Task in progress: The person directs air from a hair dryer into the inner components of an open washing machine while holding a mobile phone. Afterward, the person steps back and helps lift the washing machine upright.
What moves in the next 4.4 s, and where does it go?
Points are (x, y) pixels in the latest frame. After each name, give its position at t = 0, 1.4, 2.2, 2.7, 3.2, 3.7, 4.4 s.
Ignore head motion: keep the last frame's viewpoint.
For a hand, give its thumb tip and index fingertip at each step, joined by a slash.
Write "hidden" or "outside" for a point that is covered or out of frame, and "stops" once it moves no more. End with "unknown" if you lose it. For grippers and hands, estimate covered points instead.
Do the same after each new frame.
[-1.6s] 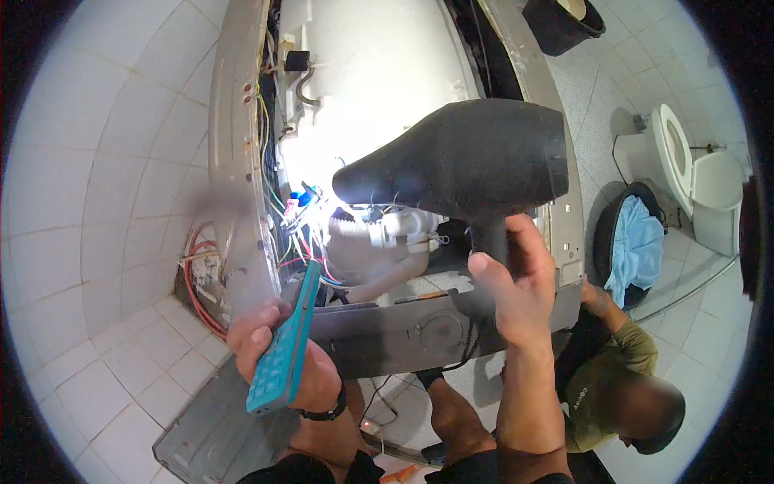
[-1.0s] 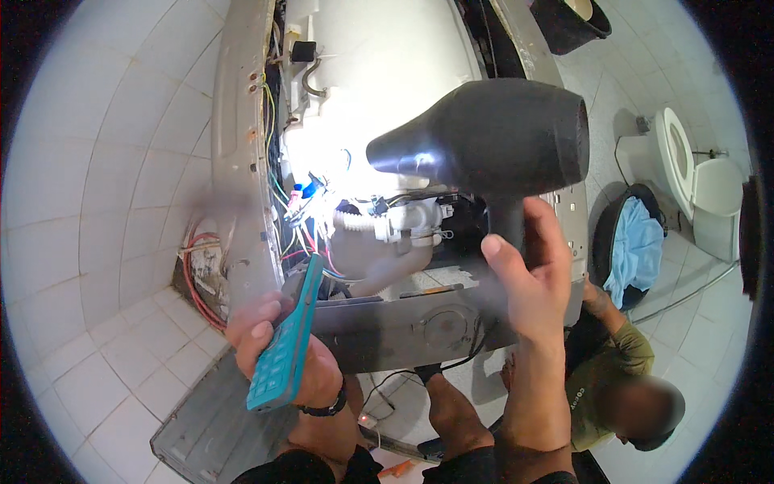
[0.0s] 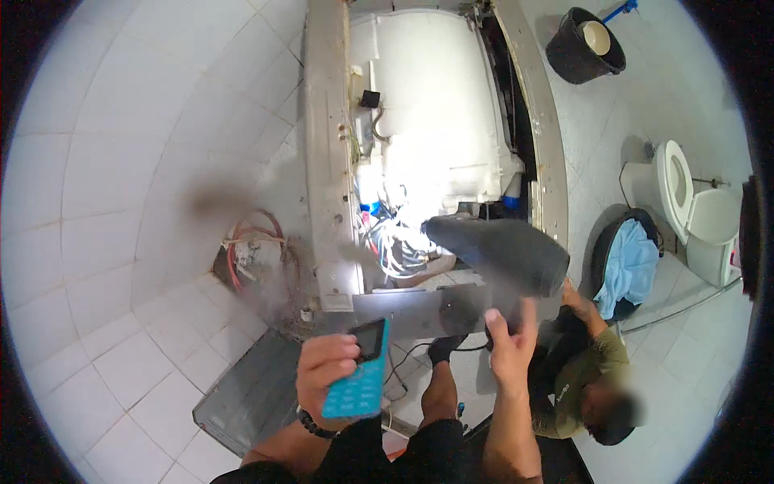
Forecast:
black hair dryer: (508, 254) (490, 281) (504, 260) (531, 251) (536, 248) (523, 264) (535, 251)
teal keypad mobile phone: (360, 369) (333, 362) (335, 355) (367, 377) (440, 385) (463, 372) (450, 314)
left hand: (369, 379)/(349, 367) (356, 383)/(330, 356) (356, 362)/(325, 345) (390, 378)/(361, 365) (456, 382)/(434, 376) (476, 381)/(455, 363) (463, 326)/(447, 309)
right hand: (492, 312)/(507, 286) (484, 335)/(504, 319) (480, 311)/(500, 297) (510, 299)/(526, 284) (525, 293)/(539, 277) (509, 305)/(525, 293) (522, 295)/(536, 281)

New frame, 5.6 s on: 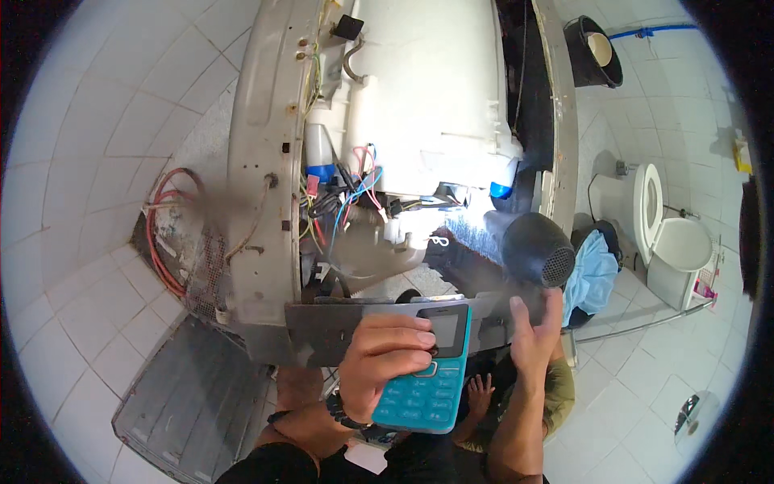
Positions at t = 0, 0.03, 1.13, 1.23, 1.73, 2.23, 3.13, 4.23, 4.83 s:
black hair dryer: (531, 250) (530, 251) (529, 263) (521, 269) (511, 259) (519, 259) (479, 269) (528, 237) (527, 236)
teal keypad mobile phone: (427, 368) (426, 368) (420, 348) (420, 345) (425, 346) (421, 345) (375, 349) (449, 355) (465, 357)
left hand: (438, 375)/(426, 356) (438, 376)/(426, 357) (432, 361)/(417, 340) (434, 359)/(420, 337) (437, 360)/(425, 335) (435, 359)/(421, 335) (383, 343)/(368, 334) (451, 360)/(456, 349) (467, 365)/(471, 351)
right hand: (519, 301)/(535, 288) (518, 301)/(533, 290) (510, 313)/(529, 288) (508, 317)/(526, 292) (507, 309)/(522, 287) (510, 309)/(526, 285) (473, 323)/(488, 296) (516, 297)/(532, 273) (509, 296)/(530, 272)

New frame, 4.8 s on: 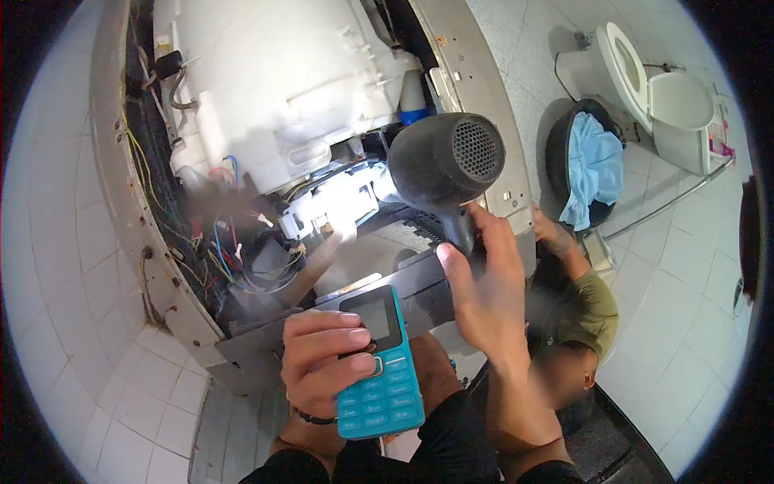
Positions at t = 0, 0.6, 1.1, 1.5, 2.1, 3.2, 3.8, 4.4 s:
black hair dryer: (445, 163) (432, 172) (438, 168) (452, 167) (452, 178) (446, 175) (440, 169) (404, 225)
teal keypad mobile phone: (377, 363) (368, 361) (397, 352) (404, 350) (414, 335) (402, 323) (419, 327) (384, 371)
left hand: (393, 367)/(373, 360) (390, 366)/(366, 357) (413, 359)/(396, 349) (421, 351)/(406, 346) (429, 352)/(416, 332) (413, 331)/(398, 314) (427, 337)/(419, 324) (401, 386)/(387, 374)
right hand: (450, 250)/(471, 208) (449, 257)/(465, 215) (450, 258)/(467, 213) (453, 256)/(475, 212) (448, 261)/(472, 219) (449, 259)/(470, 216) (447, 261)/(466, 213) (425, 297)/(435, 257)

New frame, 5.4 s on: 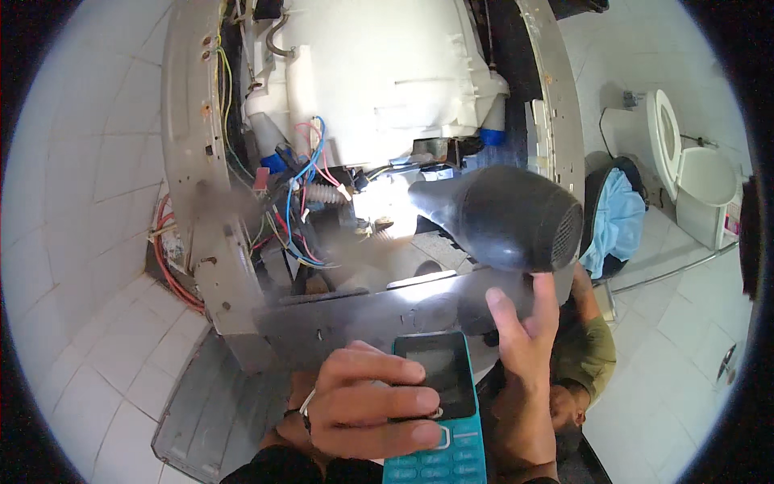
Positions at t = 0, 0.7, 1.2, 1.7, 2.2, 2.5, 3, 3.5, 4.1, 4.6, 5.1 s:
black hair dryer: (508, 220) (512, 210) (512, 197) (526, 192) (525, 196) (522, 195) (520, 193) (524, 194) (522, 191) stops
teal keypad mobile phone: (435, 423) (523, 435) stops
left hand: (426, 427)/(439, 430) (462, 406)/(472, 386) (414, 219)/(421, 225) (404, 223)/(416, 231) (403, 222)/(413, 232) (401, 220)/(412, 229) (396, 224)/(409, 233) (403, 236)/(412, 249) (402, 233)/(407, 244) (436, 222)/(437, 232) (431, 239)/(431, 245)
right hand: (495, 297)/(514, 254) (507, 284)/(527, 254) (509, 275)/(530, 241) (516, 272)/(541, 238) (514, 273)/(543, 238) (509, 271)/(535, 237) (511, 271)/(534, 238) (515, 268)/(539, 237) (511, 268)/(534, 234) stops

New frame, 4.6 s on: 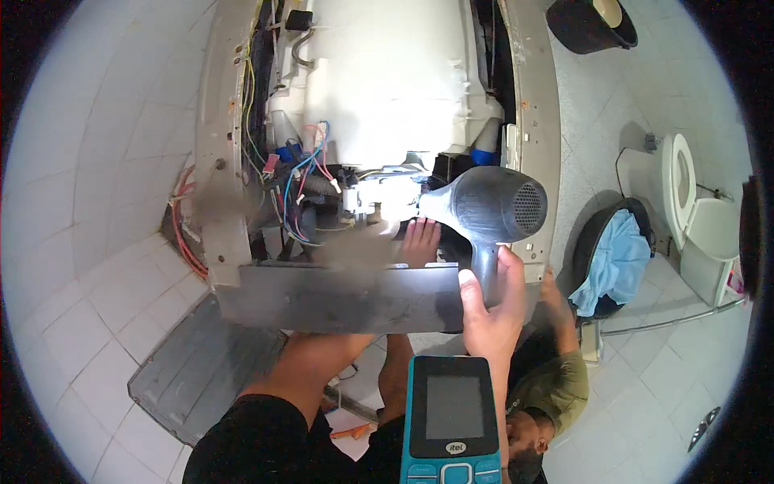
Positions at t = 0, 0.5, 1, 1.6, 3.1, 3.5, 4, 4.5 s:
left hand: (429, 228)/(430, 238) (422, 243)/(423, 249) (389, 247)/(390, 251) (407, 240)/(407, 241) (422, 238)/(420, 231) (397, 248)/(395, 240) (400, 247)/(396, 235) (355, 357)/(360, 342)

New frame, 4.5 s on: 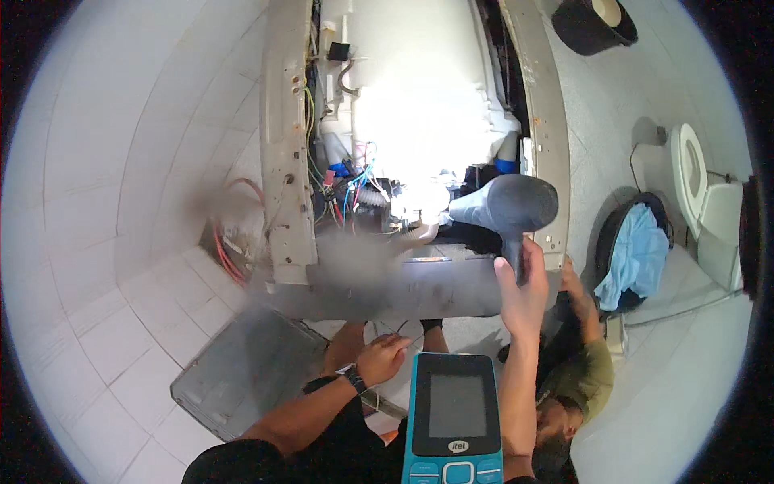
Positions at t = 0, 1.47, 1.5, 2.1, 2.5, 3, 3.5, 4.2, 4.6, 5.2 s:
black hair dryer: (509, 206) (504, 222) (504, 220) (465, 224) (403, 253) (506, 257) (514, 225) (511, 209) (514, 212) (521, 213)
left hand: (401, 351)/(406, 337) (354, 225)/(353, 196) (354, 225)/(353, 196) (350, 225)/(348, 193) (353, 222)/(348, 192) (355, 224)/(353, 194) (357, 224)/(355, 192) (354, 221)/(351, 191) (396, 328)/(404, 317) (427, 264)/(429, 264)
right hand: (502, 261)/(519, 240) (481, 268)/(506, 253) (480, 266)/(505, 252) (439, 273)/(473, 257) (393, 311)/(428, 283) (481, 311)/(503, 295) (504, 274)/(522, 254) (505, 259)/(525, 238) (508, 264)/(525, 241) (511, 268)/(529, 246)

